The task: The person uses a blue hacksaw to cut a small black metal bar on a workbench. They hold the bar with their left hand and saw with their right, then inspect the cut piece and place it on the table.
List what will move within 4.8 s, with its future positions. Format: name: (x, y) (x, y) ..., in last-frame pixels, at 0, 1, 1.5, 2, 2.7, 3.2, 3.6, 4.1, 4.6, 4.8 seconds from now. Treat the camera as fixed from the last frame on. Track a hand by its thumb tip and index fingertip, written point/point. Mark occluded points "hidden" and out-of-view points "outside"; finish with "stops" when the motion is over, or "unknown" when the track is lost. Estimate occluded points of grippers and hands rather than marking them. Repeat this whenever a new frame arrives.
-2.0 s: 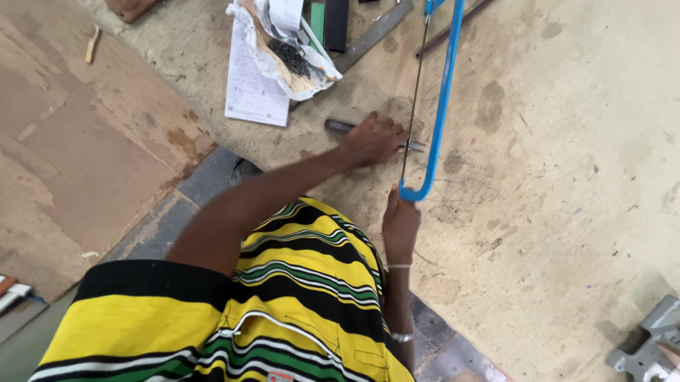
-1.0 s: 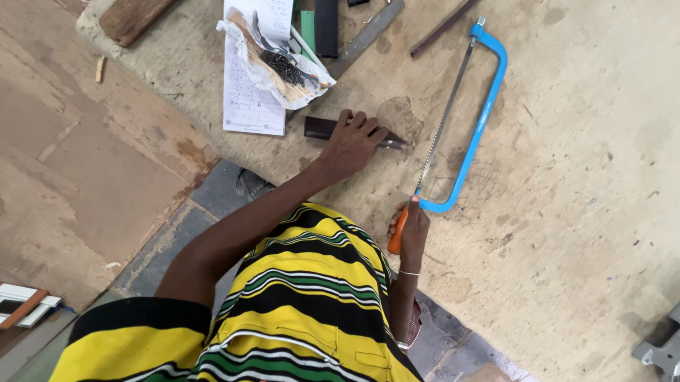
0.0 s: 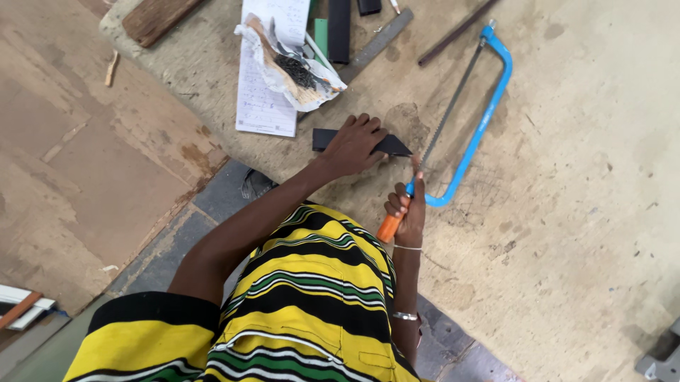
blue hacksaw with orange handle: (459, 129) (433, 123) (424, 124) (421, 123) (467, 160) (465, 173) stops
black metal bar with pointed end: (359, 142) (360, 139) (361, 138) (362, 136) (362, 115) (365, 124) (385, 157) (374, 187) (371, 205) (367, 199)
left hand: (384, 157)/(384, 133) (389, 152)/(382, 131) (389, 152)/(382, 132) (387, 152)/(379, 135) (380, 92)/(373, 97) (391, 106)/(375, 113) (397, 149)/(390, 148) (410, 170)/(391, 178) (411, 185)/(383, 193) (404, 192)/(384, 189)
right hand: (424, 175)/(412, 157) (397, 195)/(405, 176) (395, 197)/(402, 177) (395, 195)/(399, 175) (418, 211)/(428, 196) (420, 221)/(403, 237) (469, 200)/(457, 193) (440, 158)/(414, 178) (441, 182)/(417, 194) (439, 182)/(416, 192)

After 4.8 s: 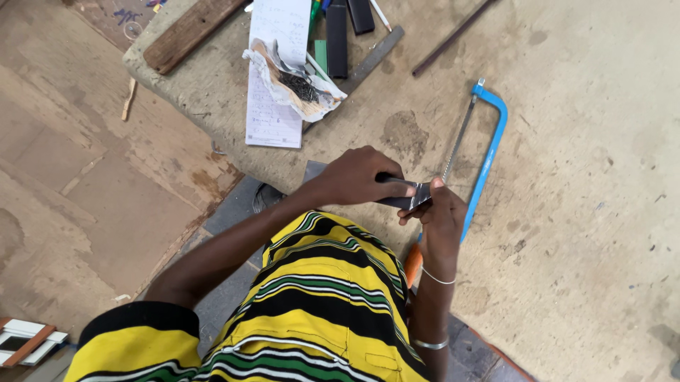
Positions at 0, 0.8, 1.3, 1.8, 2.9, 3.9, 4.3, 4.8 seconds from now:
black metal bar with pointed end: (372, 188) (346, 148) (354, 147) (358, 151) (358, 151) (336, 151) stops
short black metal bar: (361, 15) (361, 15) (361, 15) (361, 15) (337, 182) (329, 151) stops
left hand: (407, 192)/(388, 193) (374, 172)/(375, 148) (364, 168)/(361, 143) (382, 113)/(373, 92) (322, 198)/(330, 173) (299, 165)/(298, 147) (304, 165)/(301, 147) (312, 165)/(303, 148)
right hand: (440, 181)/(419, 193) (434, 228)/(434, 229) (425, 228)/(431, 234) (410, 239)/(418, 253) (439, 192)/(445, 191) (350, 172)/(352, 144) (351, 171)/(349, 143) (352, 171)/(351, 137)

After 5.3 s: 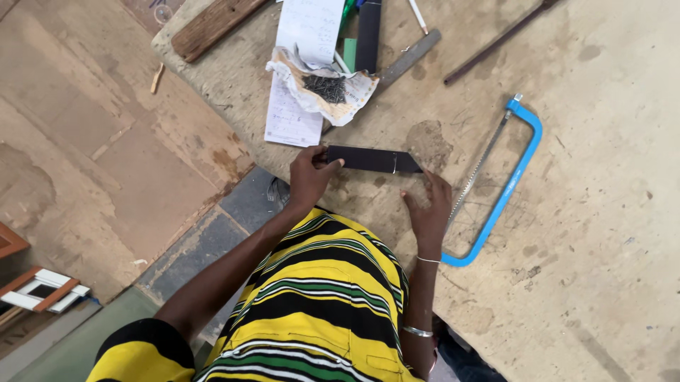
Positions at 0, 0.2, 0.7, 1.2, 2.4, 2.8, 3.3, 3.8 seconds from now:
short black metal bar: (359, 159) (360, 162) (406, 108) outside stops
longer black rectangular metal bar: hidden hidden outside outside (395, 186) (392, 189) (392, 185) (388, 185)
left hand: (342, 161)/(324, 147) (355, 173)/(334, 135) (400, 127)/(398, 97) outside (353, 186)/(369, 159) (353, 182)/(371, 157) (365, 172)/(377, 154) (364, 168)/(374, 148)

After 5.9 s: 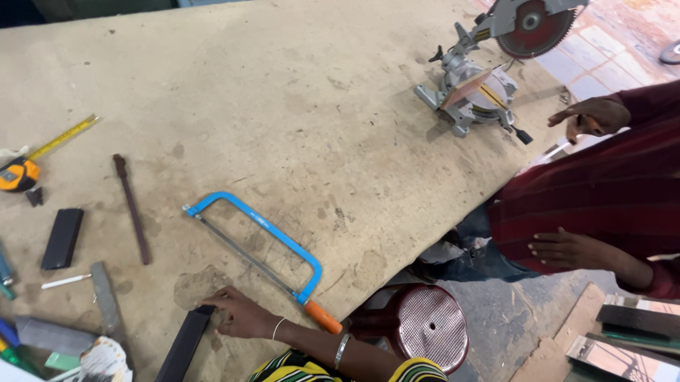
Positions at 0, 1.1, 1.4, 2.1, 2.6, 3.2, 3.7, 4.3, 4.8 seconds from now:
longer black rectangular metal bar: (183, 346) (163, 360) (165, 359) (175, 367) (181, 367) (171, 368) (173, 362) stops
right hand: (217, 333)/(200, 302) (207, 330)/(193, 302) (208, 330)/(194, 302) (222, 331)/(208, 303) (225, 331)/(212, 303) (210, 346)/(194, 310) (199, 347)/(184, 320) (204, 339)/(186, 316) (208, 339)/(190, 315)

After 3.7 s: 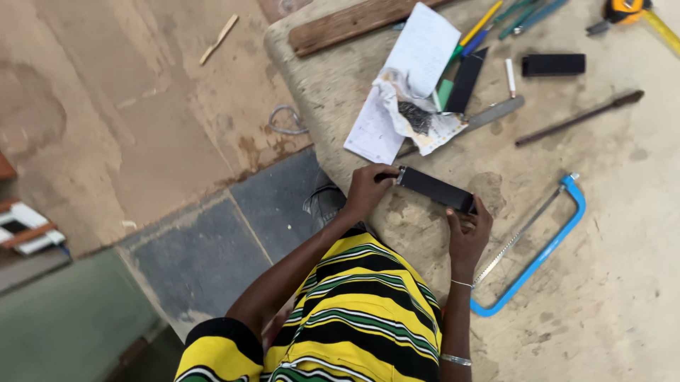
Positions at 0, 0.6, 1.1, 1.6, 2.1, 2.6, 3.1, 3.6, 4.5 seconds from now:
black metal bar with pointed end: hidden hidden hidden hidden hidden (437, 200) (430, 206) (426, 207) (424, 209)
longer black rectangular metal bar: (435, 189) (433, 190) (433, 193) (432, 194) (436, 197) (429, 196) (421, 200) stops
left hand: (391, 180)/(395, 169) (394, 182)/(391, 166) (390, 184)/(392, 170) (394, 186)/(392, 172) (395, 189)/(394, 174) (404, 189)/(403, 163) (434, 222)/(451, 192) (429, 221)/(440, 199) (429, 222)/(438, 201)
right hand: (445, 211)/(472, 194) (449, 212)/(475, 195) (450, 216)/(475, 198) (448, 216)/(475, 199) (451, 219)/(478, 202) (458, 227)/(491, 216) (459, 236)/(477, 225) (455, 239)/(472, 229) (451, 240)/(469, 231)

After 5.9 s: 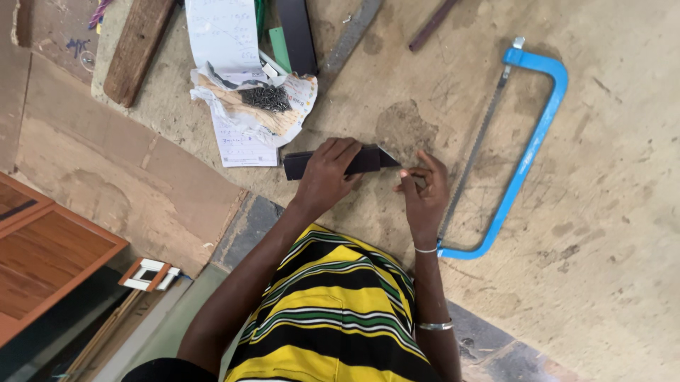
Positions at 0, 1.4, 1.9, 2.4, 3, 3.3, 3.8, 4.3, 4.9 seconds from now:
black metal bar with pointed end: (345, 162) (353, 153) (374, 136) (383, 114) (358, 134) (354, 137) (355, 139) (360, 141) hidden
longer black rectangular metal bar: (333, 161) (343, 155) (364, 135) (374, 114) (351, 133) (348, 136) stops
short white pencil: hidden outside (463, 112) (432, 122) (405, 136) (390, 146) (395, 151) (408, 156) (403, 147)
left hand: (359, 176)/(358, 145) (377, 170)/(373, 139) (392, 143)/(393, 125) (405, 125)/(406, 114) (378, 145)/(375, 125) stops
right hand: (403, 173)/(420, 152) outside (485, 92)/(478, 82) (468, 117)/(461, 98) (423, 128)/(426, 113) (404, 137)/(405, 124) (405, 143)/(403, 135) (415, 151)/(415, 138) (403, 140)/(401, 128)

